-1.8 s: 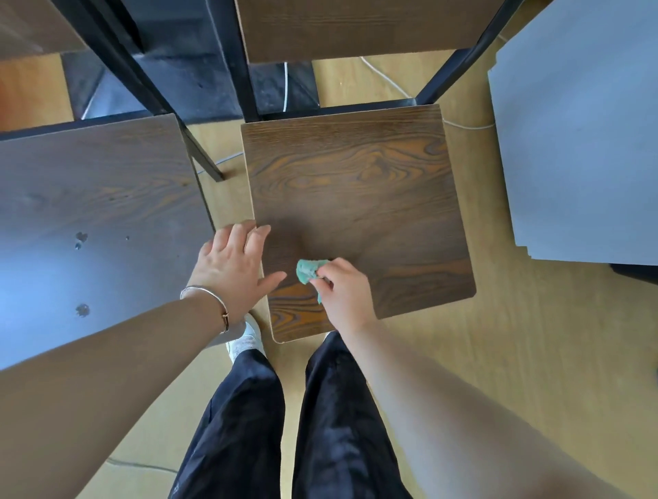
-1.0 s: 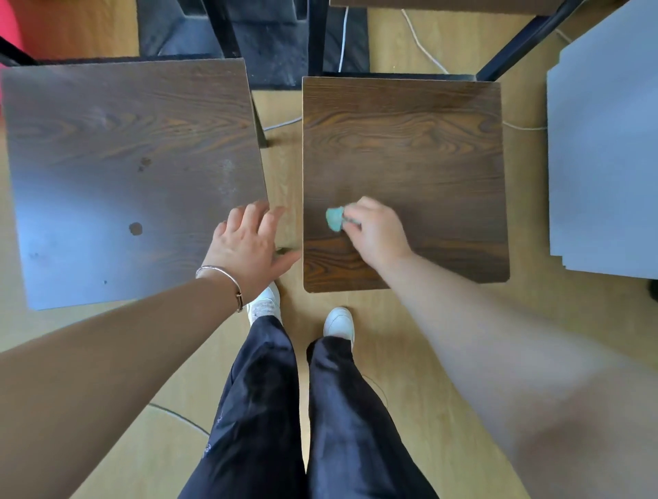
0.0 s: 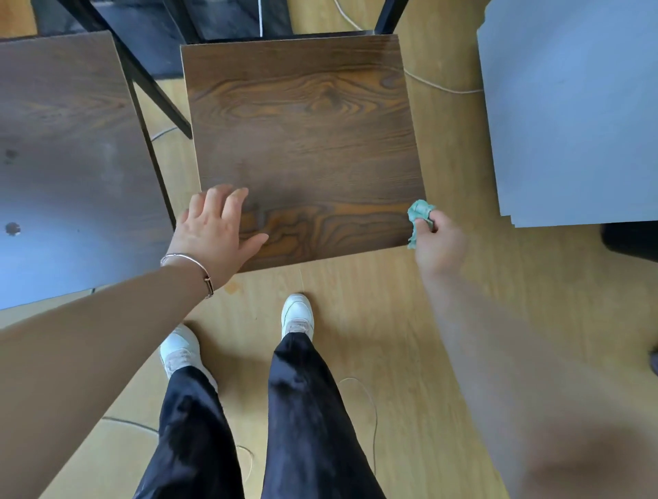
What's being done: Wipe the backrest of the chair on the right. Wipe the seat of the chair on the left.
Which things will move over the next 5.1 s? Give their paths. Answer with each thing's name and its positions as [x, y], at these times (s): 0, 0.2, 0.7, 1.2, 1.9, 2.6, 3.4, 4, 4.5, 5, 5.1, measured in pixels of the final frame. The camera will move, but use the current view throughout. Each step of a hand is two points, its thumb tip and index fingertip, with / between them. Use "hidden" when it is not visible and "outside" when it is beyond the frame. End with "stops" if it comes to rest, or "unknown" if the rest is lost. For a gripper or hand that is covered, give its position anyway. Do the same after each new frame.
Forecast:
green and white cleaning cloth: [419, 217] [387, 222] [224, 257] [135, 280] [37, 216] outside outside outside outside outside outside
left hand: [263, 234]/[240, 190] [226, 233]/[200, 189] [143, 275]/[119, 230] outside outside outside outside outside outside outside outside
right hand: [423, 221]/[422, 223] [390, 224]/[390, 223] [232, 266]/[232, 261] [137, 282]/[138, 289] [31, 191]/[29, 188] outside [63, 177]/[39, 169] outside outside [10, 85]/outside outside

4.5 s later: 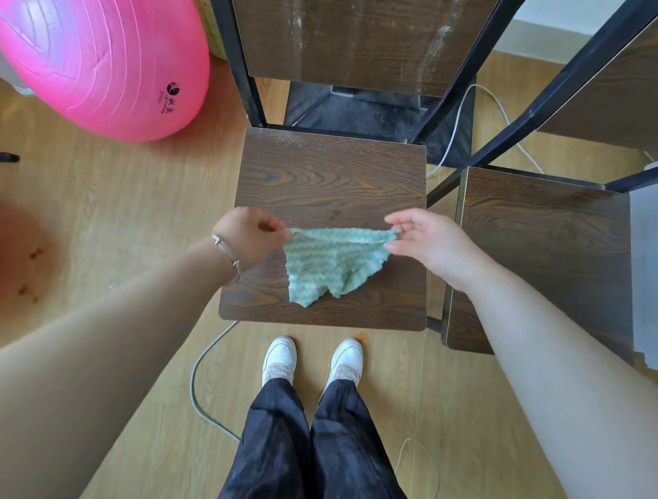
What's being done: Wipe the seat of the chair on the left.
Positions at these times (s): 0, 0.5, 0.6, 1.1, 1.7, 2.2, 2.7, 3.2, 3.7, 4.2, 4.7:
green and white cleaning cloth: [335, 261] [339, 201] [340, 183] [346, 259] [342, 237] [340, 257] [341, 253] [312, 256] [287, 189] [248, 142] [232, 264]
left hand: [291, 229]/[283, 235] [297, 175]/[292, 180] [300, 165]/[298, 169] [289, 234]/[286, 236] [298, 210]/[296, 212] [284, 255]/[272, 235] [265, 259]/[245, 232] [241, 260]/[221, 235] [234, 222]/[213, 197] [207, 229]/[187, 207] [186, 249]/[168, 229]
right hand: [387, 246]/[386, 222] [418, 191]/[398, 172] [424, 185]/[403, 173] [421, 262]/[417, 245] [392, 197]/[388, 204] [377, 252]/[389, 264] [372, 247]/[377, 242] [332, 251]/[331, 237] [289, 201]/[287, 185] [251, 143]/[248, 127] [239, 276]/[226, 255]

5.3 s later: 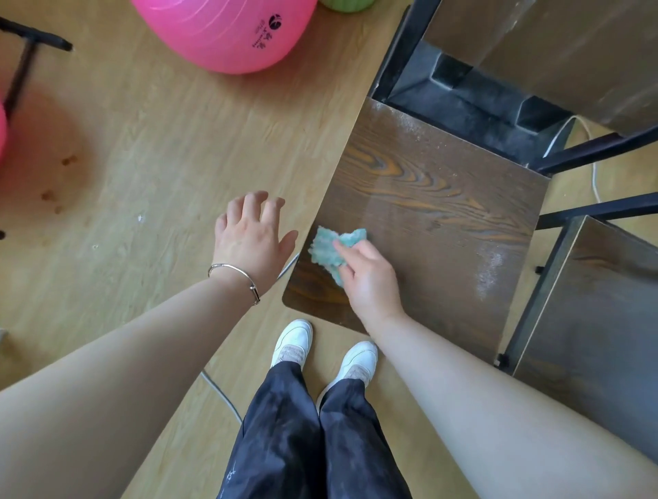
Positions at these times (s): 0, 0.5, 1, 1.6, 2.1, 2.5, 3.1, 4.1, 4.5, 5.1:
green and white cleaning cloth: [333, 251] [357, 106] [417, 122] [351, 258] [345, 313] [475, 153] [427, 179] [393, 226] [315, 224] [338, 321]
left hand: [292, 232]/[276, 203] [309, 192]/[292, 166] [308, 192]/[291, 167] [316, 226]/[302, 199] [319, 251]/[306, 223] [345, 228]/[330, 199] [363, 209]/[346, 181] [299, 261]/[284, 231] [280, 269]/[258, 235] [302, 271]/[283, 235]
right hand: [345, 264]/[336, 242] [368, 115]/[368, 104] [425, 131]/[430, 111] [362, 279]/[354, 252] [353, 327]/[339, 305] [492, 158]/[490, 147] [431, 191]/[426, 176] [408, 238]/[400, 215] [328, 234]/[312, 221] [360, 331]/[334, 328]

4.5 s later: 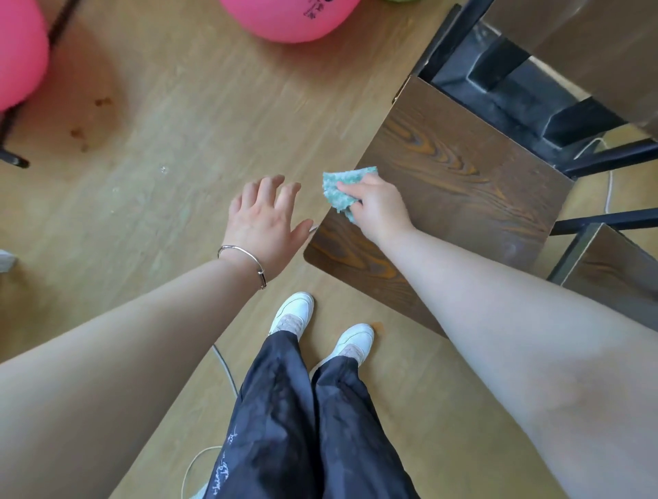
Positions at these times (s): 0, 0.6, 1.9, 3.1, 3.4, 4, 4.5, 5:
green and white cleaning cloth: [343, 189] [351, 286] [497, 165] [549, 191] [551, 172] [476, 259] [437, 325] [554, 188]
left hand: [309, 221]/[292, 187] [331, 226]/[316, 190] [453, 182]/[448, 147] [469, 234]/[462, 200] [475, 221]/[469, 186] [458, 245]/[452, 208] [436, 271]/[431, 237] [513, 202]/[510, 166]
right hand: [355, 201]/[341, 187] [370, 299]/[346, 292] [495, 179]/[491, 164] [566, 201]/[563, 183] [550, 170]/[555, 162] [476, 251]/[487, 254] [431, 322]/[448, 324] [572, 170]/[573, 179]

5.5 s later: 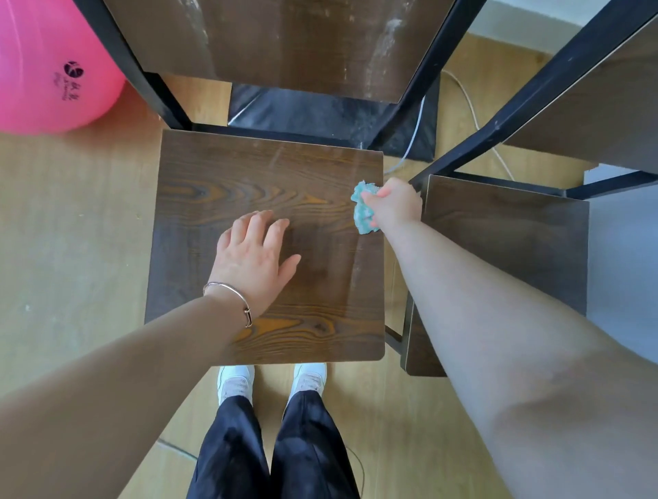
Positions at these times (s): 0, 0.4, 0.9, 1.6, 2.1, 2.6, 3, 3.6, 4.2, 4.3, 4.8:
green and white cleaning cloth: [364, 207] [350, 319] [350, 317] [353, 159] [315, 275] [320, 346] [369, 193] [371, 202] [369, 336] [369, 345] [343, 347]
left hand: [294, 258]/[279, 225] [301, 298]/[287, 262] [303, 301]/[289, 266] [284, 230]/[271, 195] [272, 266]/[260, 229] [276, 318]/[265, 282] [294, 294]/[283, 257] [296, 273]/[284, 236] [301, 331]/[294, 293] [298, 333]/[291, 295] [255, 325]/[244, 287]
right hand: [365, 190]/[375, 197] [347, 307]/[362, 316] [350, 307]/[361, 313] [359, 146]/[371, 150] [316, 268]/[327, 271] [321, 341]/[332, 344] [374, 178]/[382, 183] [373, 188]/[383, 195] [373, 331]/[384, 343] [372, 339]/[382, 352] [353, 343]/[357, 354]

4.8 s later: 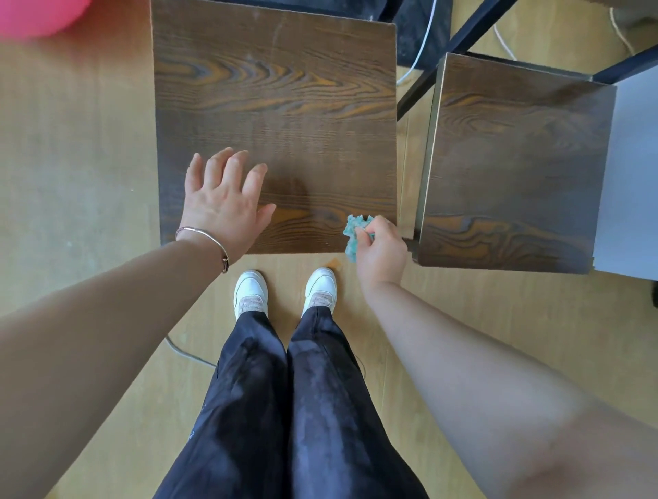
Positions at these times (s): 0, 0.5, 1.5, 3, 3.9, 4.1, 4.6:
green and white cleaning cloth: [356, 235] [278, 235] [230, 194] [168, 187] [371, 138] [349, 134] [183, 144]
left hand: [269, 204]/[254, 166] [177, 213]/[149, 176] [112, 225]/[77, 192] [107, 231]/[74, 207] [254, 153]/[237, 117] [229, 154]/[208, 116] [119, 197]/[86, 167]
right hand: [365, 231]/[370, 240] [287, 227]/[292, 238] [226, 186]/[238, 187] [167, 190]/[175, 194] [376, 130]/[385, 129] [353, 127]/[360, 130] [184, 147]/[190, 148]

